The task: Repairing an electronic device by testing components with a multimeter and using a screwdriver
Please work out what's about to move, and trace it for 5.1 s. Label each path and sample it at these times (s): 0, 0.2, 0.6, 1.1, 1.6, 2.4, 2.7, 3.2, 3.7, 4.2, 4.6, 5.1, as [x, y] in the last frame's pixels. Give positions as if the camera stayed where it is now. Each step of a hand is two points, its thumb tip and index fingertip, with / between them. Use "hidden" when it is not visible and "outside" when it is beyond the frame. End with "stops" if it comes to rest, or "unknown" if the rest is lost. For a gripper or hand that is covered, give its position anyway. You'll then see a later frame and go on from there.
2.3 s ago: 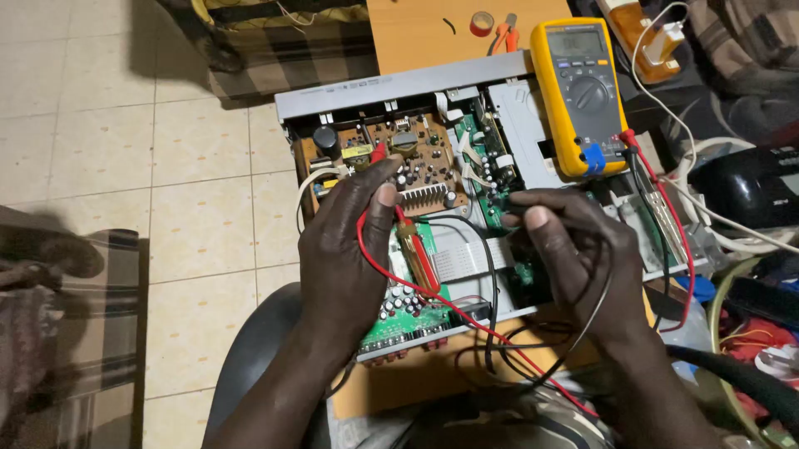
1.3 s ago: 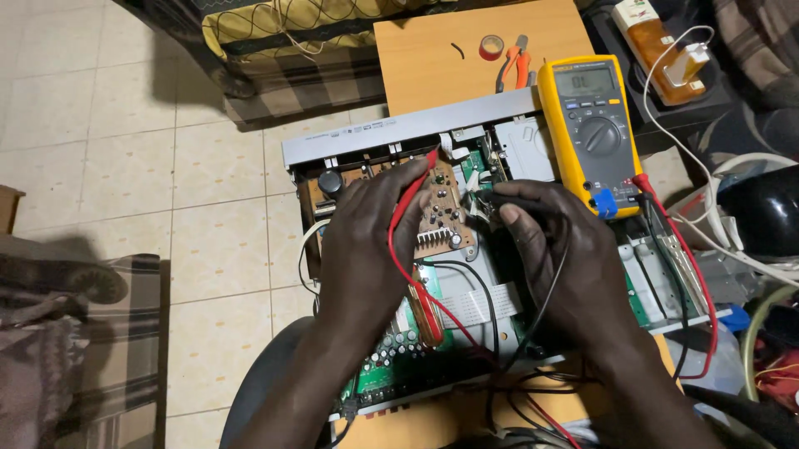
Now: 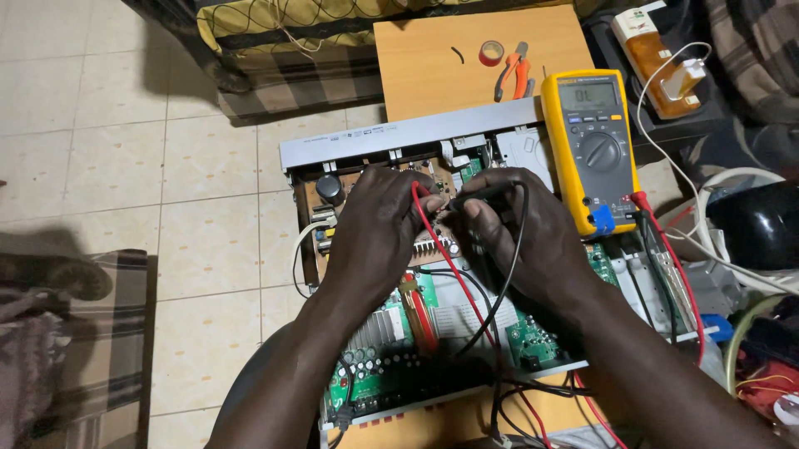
left hand: [430, 204]/[436, 188] [438, 200]/[432, 200] [440, 207]/[436, 203] [441, 208]/[434, 203] [443, 207]/[436, 202] [444, 206]/[439, 202] [442, 206]/[436, 201] [440, 206]/[434, 203] [439, 205]/[433, 202] [438, 204]/[433, 204] [439, 204]/[433, 203] [448, 215]/[444, 210]

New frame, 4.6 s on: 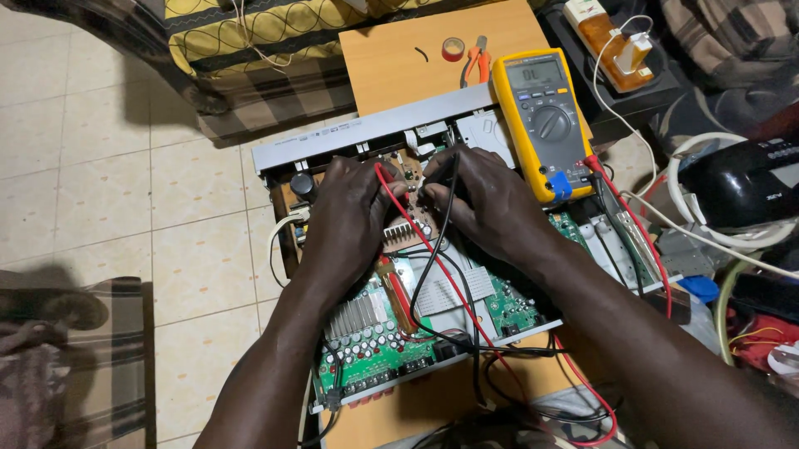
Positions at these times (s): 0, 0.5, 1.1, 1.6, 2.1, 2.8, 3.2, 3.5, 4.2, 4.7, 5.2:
red multimeter probe: [378, 171] [389, 181] [394, 194] [392, 197] [391, 196] [393, 201] [394, 201] [394, 201] [391, 198] [394, 200] [395, 193]
black multimeter probe: [441, 170] [444, 171] [445, 181] [448, 190] [447, 189] [449, 188] [448, 188] [447, 188] [445, 188] [448, 188] [458, 175]
left hand: [402, 185]/[397, 185] [410, 194]/[407, 191] [408, 205]/[411, 195] [406, 208]/[409, 197] [402, 208]/[408, 194] [404, 213]/[409, 197] [402, 212]/[410, 197] [401, 210]/[411, 195] [401, 208]/[408, 196] [401, 212]/[406, 197] [411, 204]/[410, 194]
right hand: [429, 192]/[432, 171] [429, 188]/[430, 168] [432, 196]/[438, 179] [431, 200]/[440, 189] [433, 199]/[441, 187] [434, 199]/[440, 185] [431, 198]/[441, 185] [432, 199]/[441, 184] [432, 202]/[441, 187] [432, 203]/[441, 187] [435, 183]/[441, 165]

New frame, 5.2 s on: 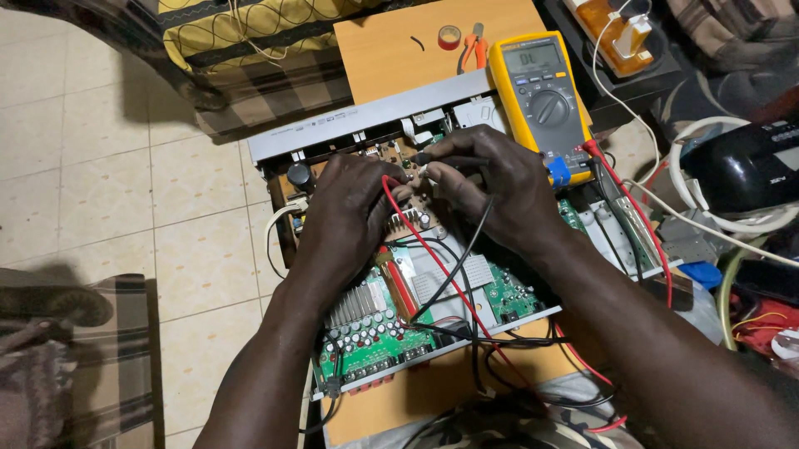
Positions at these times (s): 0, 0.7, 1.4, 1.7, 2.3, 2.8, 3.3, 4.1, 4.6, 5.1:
red multimeter probe: [390, 181] [408, 190] [430, 176] [436, 168] stops
black multimeter probe: [452, 161] [375, 152] [334, 157] [372, 171] [386, 162] stops
left hand: [405, 191]/[405, 182] [409, 192]/[381, 162] [367, 158]/[366, 150] [400, 178]/[396, 169] [410, 181]/[387, 184] [417, 177]/[390, 187] [415, 179]/[390, 193] [407, 176]/[393, 184] stops
right hand: [429, 169]/[434, 150] [405, 204]/[393, 162] [412, 187]/[412, 178] [422, 180]/[421, 171] [423, 175]/[425, 165] stops

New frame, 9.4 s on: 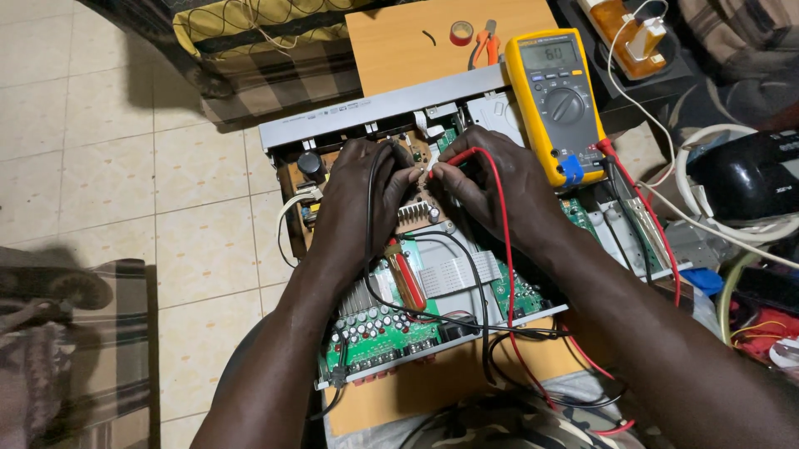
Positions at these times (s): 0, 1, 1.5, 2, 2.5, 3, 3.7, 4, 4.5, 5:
red multimeter probe: [454, 158] [451, 142] [452, 146] [447, 158] [431, 178] stops
black multimeter probe: [393, 152] [377, 142] [390, 132] stops
left hand: [421, 163]/[408, 168] [402, 151]/[396, 146] [414, 149]/[406, 148] [401, 142]/[398, 144] [401, 144]/[398, 148] [403, 144]/[399, 146] stops
right hand: [437, 167]/[444, 160] [446, 149]/[439, 134] [441, 153]/[436, 139] [437, 167]/[435, 156] [415, 183]/[418, 175] [417, 186]/[422, 183] stops

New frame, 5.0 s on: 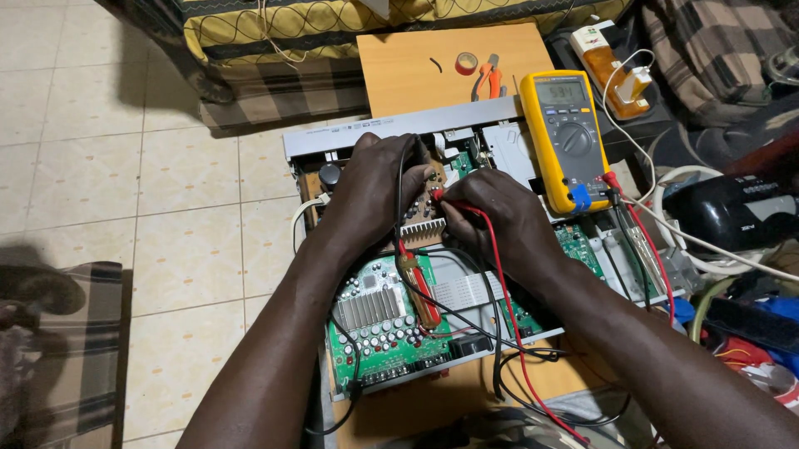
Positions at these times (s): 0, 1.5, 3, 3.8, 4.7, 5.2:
red multimeter probe: [454, 201] [457, 198] [461, 198] [459, 199] [473, 192] [469, 196]
right hand: [440, 205]/[447, 204] [444, 202]/[448, 196] [448, 202]/[451, 195] [445, 202]/[450, 198] [460, 195]/[463, 185] [453, 199]/[457, 191]

